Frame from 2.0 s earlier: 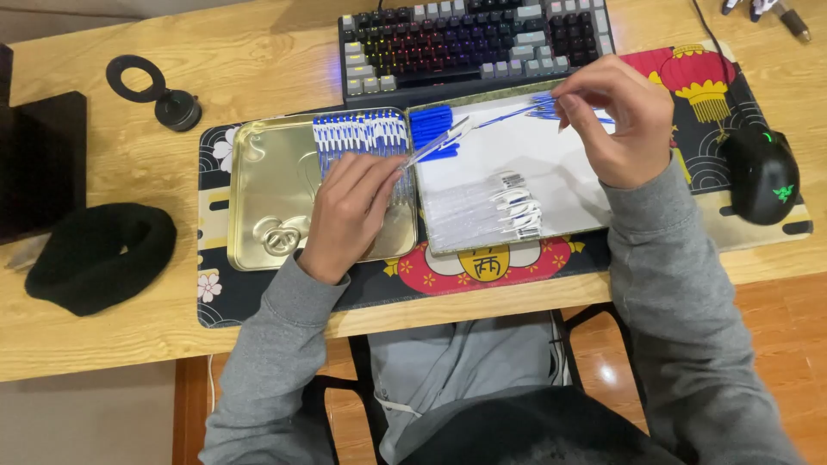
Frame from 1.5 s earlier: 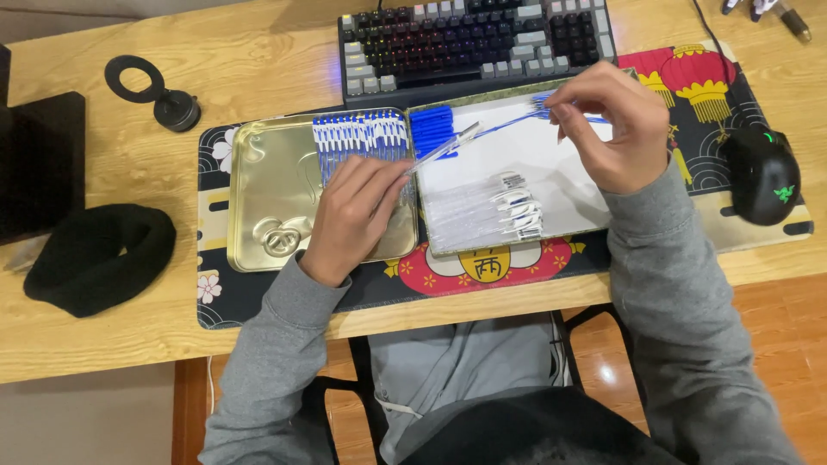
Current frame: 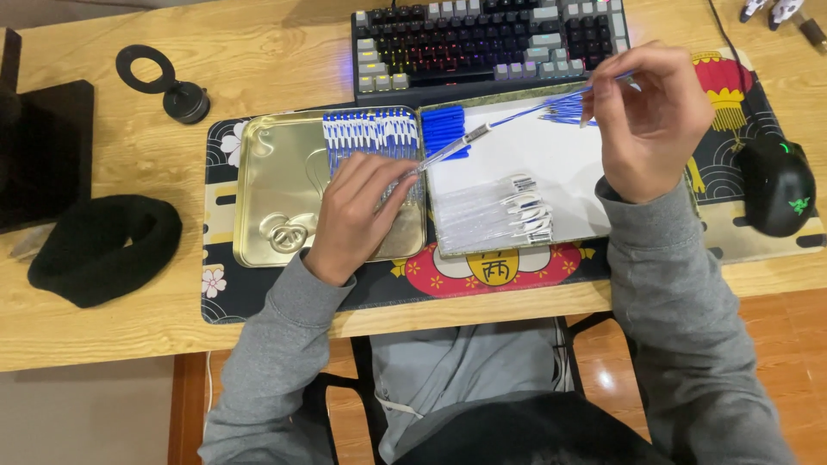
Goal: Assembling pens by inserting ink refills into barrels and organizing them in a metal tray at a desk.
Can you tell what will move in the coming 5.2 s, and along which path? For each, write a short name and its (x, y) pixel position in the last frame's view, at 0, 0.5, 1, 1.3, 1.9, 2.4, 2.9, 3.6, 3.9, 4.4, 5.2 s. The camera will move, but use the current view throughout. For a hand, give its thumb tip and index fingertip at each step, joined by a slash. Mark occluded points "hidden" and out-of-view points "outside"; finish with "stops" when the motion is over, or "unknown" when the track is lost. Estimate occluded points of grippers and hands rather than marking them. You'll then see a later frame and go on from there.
clear pen barrel with white clip: (439, 156) (441, 154) (442, 154) (441, 154) (449, 160) (421, 154) (431, 151) (432, 149) (433, 152) (417, 139) (419, 139)
blue ink refill: (558, 101) (563, 103) (565, 98) (563, 104) (543, 119) hidden hidden hidden hidden hidden hidden
blue plastic pen plunger: hidden hidden hidden hidden hidden hidden hidden (446, 162) (453, 164) (491, 108) (501, 98)
left hand: (415, 180)/(417, 165) (414, 178)/(413, 165) (415, 177)/(415, 166) (414, 176)/(413, 163) (422, 181)/(424, 167) (412, 175)/(411, 159) (412, 172)/(416, 161) (412, 174)/(416, 162) (412, 174)/(416, 163) (401, 164)/(395, 157) (398, 160)/(395, 157)
right hand: (603, 70)/(610, 69) (609, 71)/(618, 71) (617, 68)/(623, 65) (608, 79)/(614, 74) (576, 92)/(583, 89) (498, 96)/(476, 115) (452, 173)/(445, 162) (460, 164)/(456, 156) (461, 166)/(464, 159) (492, 111)/(485, 104) (502, 100)/(491, 94)

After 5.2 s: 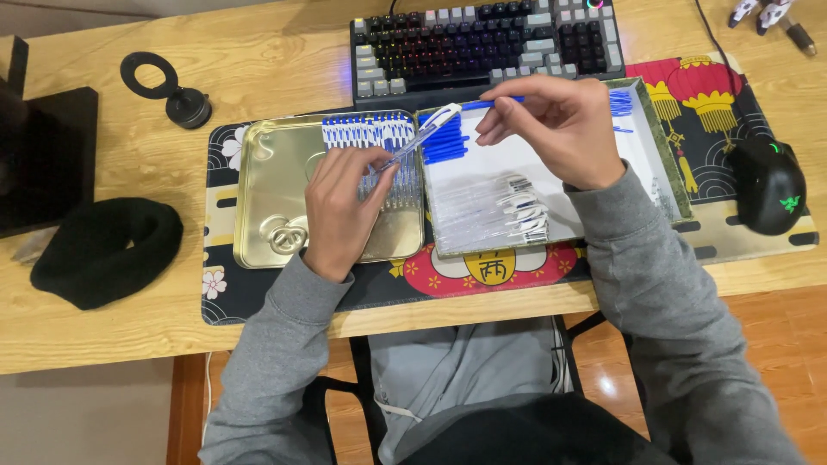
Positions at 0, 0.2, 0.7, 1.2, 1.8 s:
blue plastic pen plunger: (491, 103) (489, 109) (479, 113) (488, 108) (471, 130)
right hand: (492, 105)/(482, 100) (489, 109)/(478, 105) (479, 116)/(468, 112) (488, 106)/(480, 104) (485, 129)/(446, 125)

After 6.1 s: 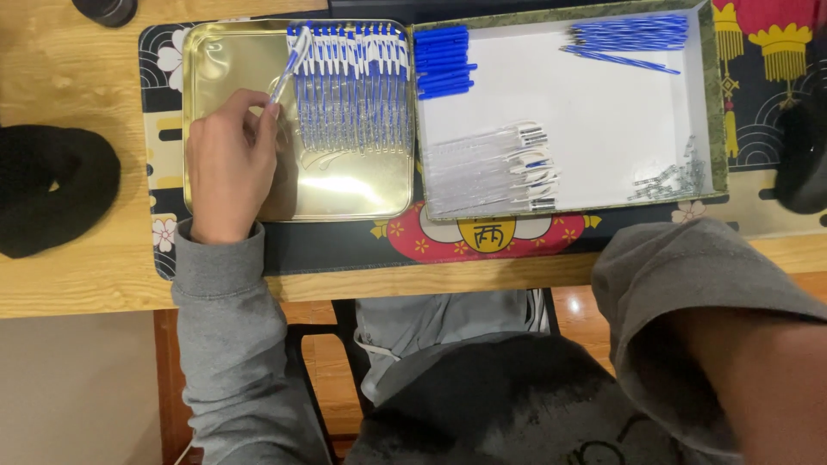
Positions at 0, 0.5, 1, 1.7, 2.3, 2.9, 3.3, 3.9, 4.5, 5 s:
clear pen barrel with white clip: (284, 80) (264, 93) (274, 85) (281, 87) (279, 96) stops
clear pen barrel with white clip: hidden hidden hidden hidden hidden hidden hidden (469, 123) (481, 95) (489, 76)
left hand: (272, 109)/(275, 99) (273, 125)/(266, 82) (281, 122)/(274, 92) (290, 120)/(280, 98) (275, 113)/(278, 91) (263, 105)/(271, 86) (421, 89)/(444, 72) (450, 94)/(475, 75) (455, 103)/(478, 67) (446, 97)/(459, 66)

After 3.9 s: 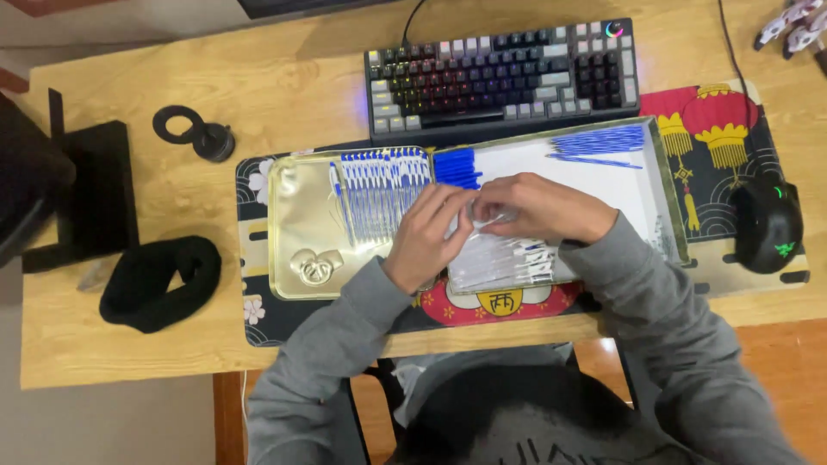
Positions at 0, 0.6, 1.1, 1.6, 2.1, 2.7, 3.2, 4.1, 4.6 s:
clear pen barrel with white clip: (481, 222) (487, 209) (491, 194) (489, 184) (491, 186) (494, 188) (491, 186) (489, 178) (485, 175)
left hand: (466, 209)/(481, 198) (469, 213)/(483, 192) (463, 208)/(470, 190) (462, 205)/(466, 181) (458, 206)/(466, 182) (462, 205)/(472, 182) (461, 205)/(471, 182) (451, 198)/(466, 182) (451, 200)/(468, 184)
right hand: (484, 235)/(486, 223) (480, 216)/(479, 210) (592, 205)/(595, 193) (652, 260)/(650, 259) (650, 252)/(666, 259) (657, 258)/(654, 258) (662, 244)/(650, 240) (536, 156)/(530, 148) (537, 157)/(528, 147)

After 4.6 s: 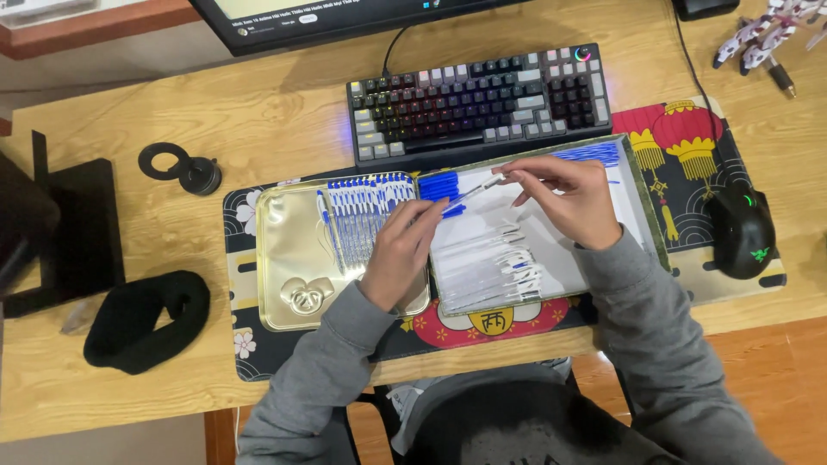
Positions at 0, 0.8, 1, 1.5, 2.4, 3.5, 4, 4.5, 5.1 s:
blue ink refill: hidden hidden hidden (559, 182) (556, 209) (526, 169) (522, 177) (545, 175) (534, 176)
right hand: (514, 176)/(505, 166) (547, 170)/(544, 156) (554, 187)/(547, 169) (550, 189)/(551, 175) (551, 168)/(534, 165) (541, 168)/(523, 155) (515, 177)/(500, 171) (521, 179)/(504, 173) (532, 174)/(510, 171)

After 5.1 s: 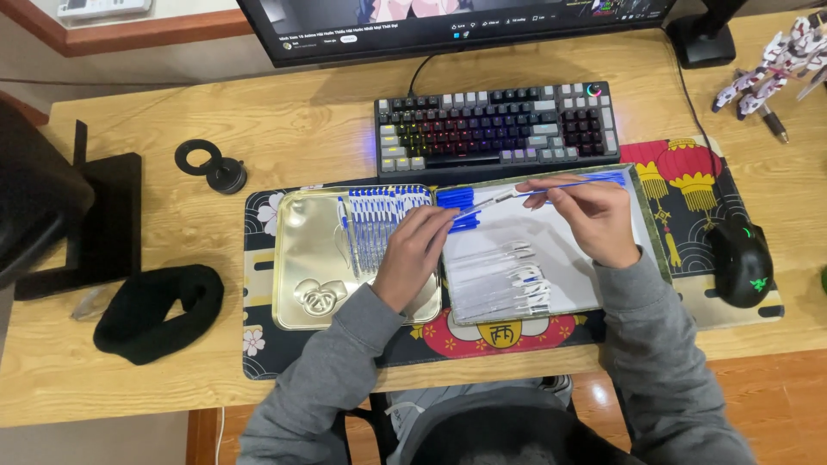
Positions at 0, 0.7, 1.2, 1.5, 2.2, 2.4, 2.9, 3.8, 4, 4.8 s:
blue ink refill: (553, 189) (559, 187) (505, 207) hidden hidden hidden hidden hidden hidden hidden
right hand: (551, 186)/(530, 184) (549, 188)/(530, 185) (508, 222)/(501, 179) (489, 240)/(483, 228) (482, 255)/(484, 250) (482, 254)/(483, 248) (481, 270)/(481, 255) (482, 242)/(482, 229) (489, 233)/(488, 220) (490, 241)/(486, 227)

